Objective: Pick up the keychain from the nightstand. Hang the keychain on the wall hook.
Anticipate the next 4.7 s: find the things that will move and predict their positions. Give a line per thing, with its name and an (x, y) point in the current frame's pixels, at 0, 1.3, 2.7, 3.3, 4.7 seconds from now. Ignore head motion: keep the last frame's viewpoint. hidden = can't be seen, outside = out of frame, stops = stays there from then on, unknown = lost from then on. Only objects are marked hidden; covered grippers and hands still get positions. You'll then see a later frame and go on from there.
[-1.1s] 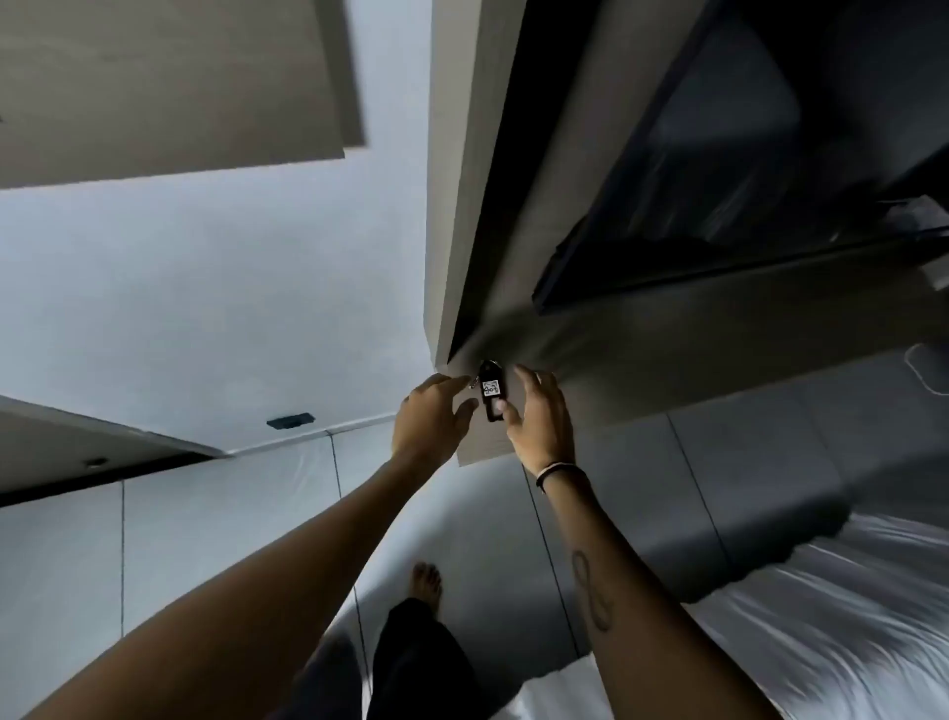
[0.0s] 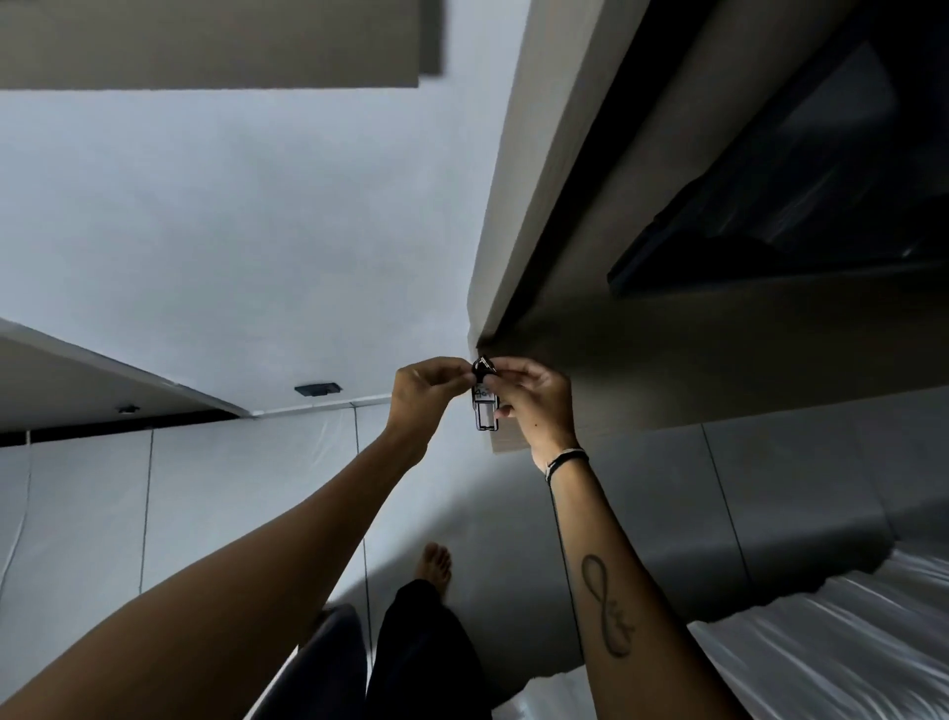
black keychain with white label: (485, 395) hidden hidden hidden outside

